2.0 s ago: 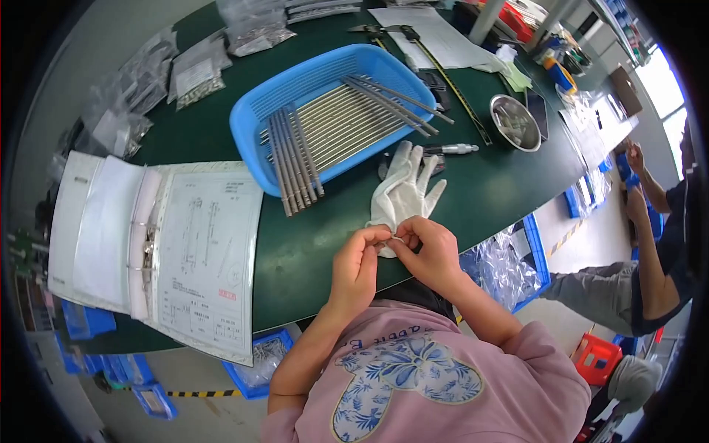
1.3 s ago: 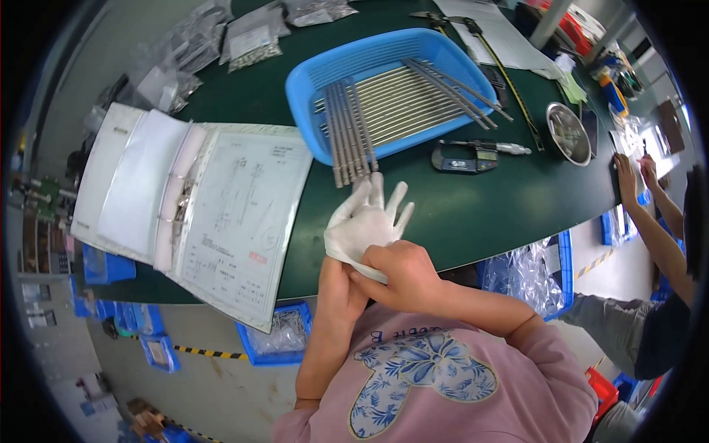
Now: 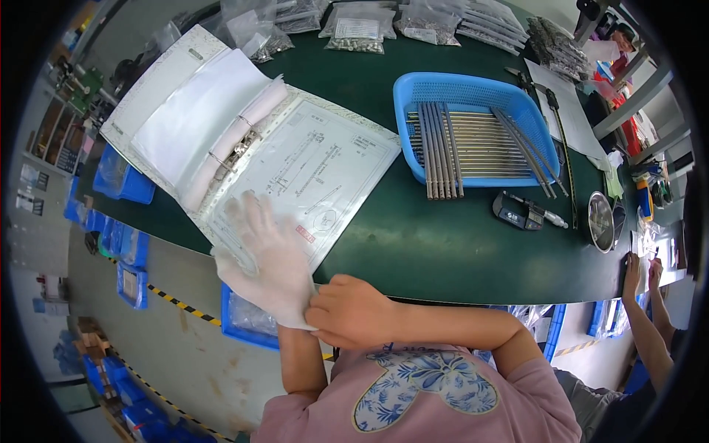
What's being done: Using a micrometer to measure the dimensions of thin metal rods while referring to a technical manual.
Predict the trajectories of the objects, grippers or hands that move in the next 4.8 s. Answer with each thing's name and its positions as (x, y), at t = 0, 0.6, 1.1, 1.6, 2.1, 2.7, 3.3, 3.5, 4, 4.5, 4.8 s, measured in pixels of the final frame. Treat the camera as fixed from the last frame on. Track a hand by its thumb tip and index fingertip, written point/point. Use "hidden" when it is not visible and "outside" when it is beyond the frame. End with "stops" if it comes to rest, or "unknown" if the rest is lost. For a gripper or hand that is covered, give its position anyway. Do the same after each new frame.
digital micrometer: (528, 213) (528, 213) (528, 213) (528, 213) (522, 216) (527, 238) (532, 252) (531, 252) (574, 247) (554, 210) (556, 211)
thin metal rod: (424, 151) (424, 151) (424, 151) (424, 151) (426, 136) (428, 122) (491, 88) (488, 108) (475, 165) (485, 180) (488, 184)
left hand: (227, 244)/(248, 193) (248, 244)/(212, 229) (270, 217)/(301, 169) (389, 150)/(378, 146) (379, 118)/(382, 112) (405, 125)/(388, 111) (406, 59)/(408, 88) (426, 103)/(414, 138) (433, 156)/(447, 181) (466, 183)/(468, 209) (471, 187)/(473, 213)
right hand: (323, 334)/(325, 322) (321, 331)/(323, 322) (361, 303)/(378, 291) (501, 236)/(512, 236) (514, 228)/(531, 221) (520, 253)/(530, 248) (521, 273)/(532, 261) (519, 251)/(527, 256) (593, 237)/(565, 229) (596, 183)/(546, 197) (591, 182)/(547, 199)

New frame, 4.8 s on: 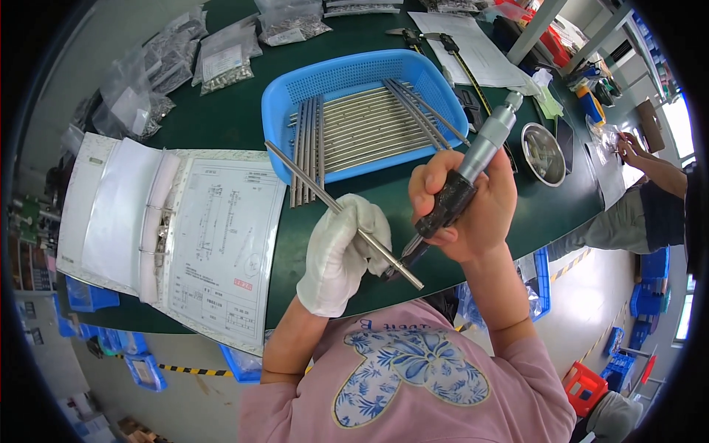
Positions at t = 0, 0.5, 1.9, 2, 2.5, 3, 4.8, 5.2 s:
digital micrometer: (454, 196) (458, 195) (443, 189) (444, 185) (441, 194) (449, 194) (475, 205) (473, 199)
thin metal rod: (342, 215) (351, 214) (376, 212) (384, 213) (343, 215) (290, 238) (348, 188) (364, 188)
left hand: (345, 207)/(363, 228) (352, 209)/(368, 231) (330, 204)/(348, 226) (318, 199)/(335, 220) (315, 198)/(341, 218) (277, 180)/(287, 203) (366, 176)/(348, 178) (347, 174)/(342, 174)
right hand: (502, 134)/(438, 187) (507, 139)/(443, 190) (480, 130)/(397, 181) (480, 128)/(388, 169) (498, 137)/(410, 186) (490, 141)/(437, 190) (528, 165)/(440, 196) (507, 154)/(420, 184)

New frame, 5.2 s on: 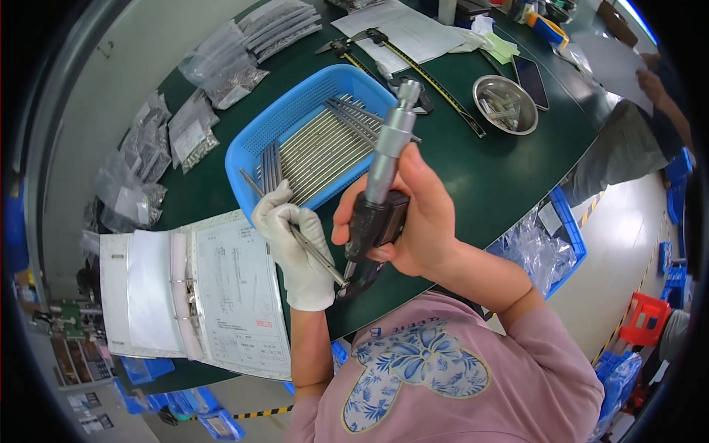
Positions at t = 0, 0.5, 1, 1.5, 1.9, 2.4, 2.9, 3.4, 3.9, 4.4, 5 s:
digital micrometer: (377, 207) (387, 204) (511, 187) (506, 191) (482, 196) (441, 196) (427, 203) (422, 201) (413, 196) (427, 197) (427, 204)
thin metal rod: (292, 228) (305, 219) (275, 93) (342, 146) (347, 140) stops
thin metal rod: hidden hidden hidden hidden (285, 216) (333, 201) (344, 208) (346, 208) (342, 217) (347, 218) (347, 223)
left hand: (305, 209)/(299, 211) (311, 202)/(305, 208) (252, 56)/(272, 84) (326, 110)/(335, 128) (286, 188)/(274, 186) (322, 166)/(343, 192) (328, 177)/(354, 197) (330, 178)/(356, 198) (318, 179)/(344, 185) (313, 178)/(337, 171) (313, 184)/(331, 183)
right hand: (420, 137)/(342, 205) (421, 139)/(353, 205) (542, 155)/(502, 170) (540, 163)/(501, 176) (515, 158)/(474, 177) (487, 137)/(421, 183) (476, 141)/(401, 194) (481, 142)/(397, 192) (458, 137)/(377, 196) (481, 140)/(395, 195) (482, 140)/(400, 191)

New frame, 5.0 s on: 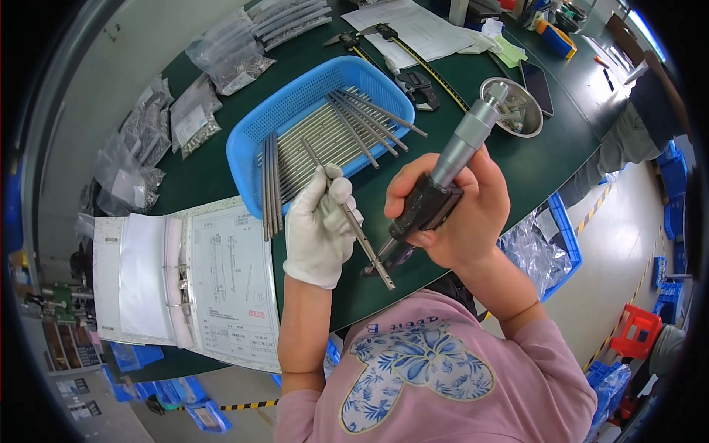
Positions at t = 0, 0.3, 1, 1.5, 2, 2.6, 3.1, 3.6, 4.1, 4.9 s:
digital micrometer: (433, 196) (423, 191) (430, 195) (448, 187) (501, 170) (449, 192) (449, 195) (431, 189) (428, 190) (443, 182)
thin metal rod: (348, 214) (347, 212) (349, 212) (349, 199) (292, 244) (331, 202) (335, 201) (332, 202) (328, 202) (300, 229)
left hand: (316, 172)/(335, 171) (318, 173)/(338, 171) (324, 179)/(347, 169) (315, 172)/(344, 166) (314, 195)/(333, 208) (356, 179)/(330, 180) (364, 179)/(334, 179) (351, 183)/(335, 186) (341, 184)/(331, 186) (237, 187)/(254, 222)
right hand: (490, 137)/(407, 182) (470, 135)/(392, 185) (485, 140)/(397, 193) (491, 138)/(427, 170) (539, 122)/(484, 149) (500, 122)/(423, 181) (493, 123)/(423, 183) (487, 123)/(395, 184) (477, 126)/(380, 187) (480, 118)/(418, 170)

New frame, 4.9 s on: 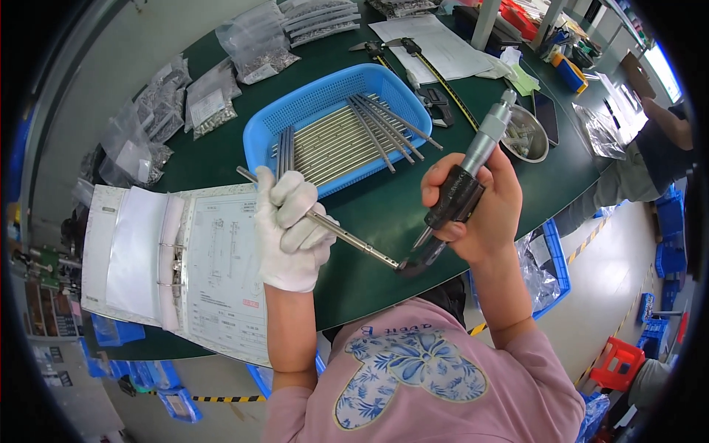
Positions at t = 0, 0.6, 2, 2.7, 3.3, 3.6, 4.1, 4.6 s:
digital micrometer: (459, 190) (481, 199) (455, 205) (445, 204) (433, 199) (436, 199) (503, 187) (474, 194)
thin metal rod: (318, 218) (350, 150) (367, 137) stops
thin metal rod: hidden hidden (359, 206) (365, 208) (357, 211) (358, 207) (336, 200) (360, 192)
left hand: (258, 170)/(271, 206) (344, 119)/(352, 132) (338, 162)/(362, 187) (346, 168)/(368, 190) (343, 170)/(362, 192) (337, 166)/(359, 188) (354, 148)/(342, 158) (394, 181)/(366, 181)
right hand: (497, 137)/(439, 176) (517, 155)/(467, 185) (507, 154)/(435, 192) (512, 157)/(425, 191) (503, 155)/(398, 185) (494, 150)/(410, 190) (551, 150)/(492, 167) (521, 142)/(459, 176)

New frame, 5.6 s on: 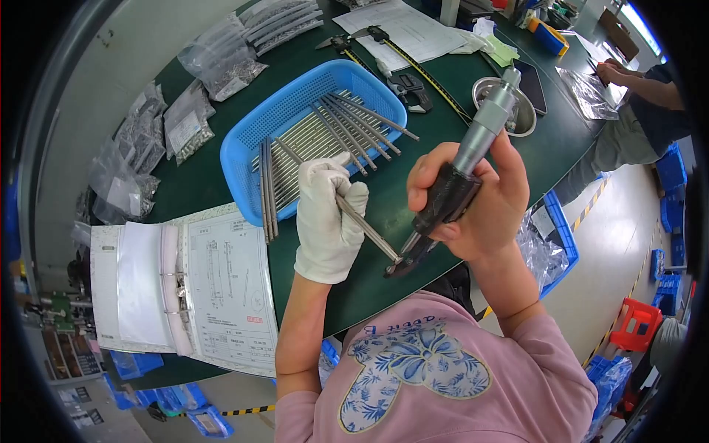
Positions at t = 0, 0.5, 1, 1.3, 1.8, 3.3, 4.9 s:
digital micrometer: (452, 190) (431, 189) (467, 192) (462, 185) (444, 192) (468, 234) (472, 219)
thin metal rod: (338, 199) (327, 203) (369, 217) (291, 240) (323, 213) (338, 248) (311, 223)
left hand: (370, 183)/(343, 188) (352, 186)/(334, 190) (365, 182)/(348, 183) (284, 221)/(298, 235) (324, 216)/(331, 228) (319, 236)/(336, 251) (308, 239)/(323, 261)
right hand: (497, 125)/(430, 179) (490, 128)/(393, 183) (515, 136)/(445, 173) (483, 172)/(448, 161) (458, 187)/(432, 170) (501, 205)/(433, 223) (500, 187)/(455, 200)

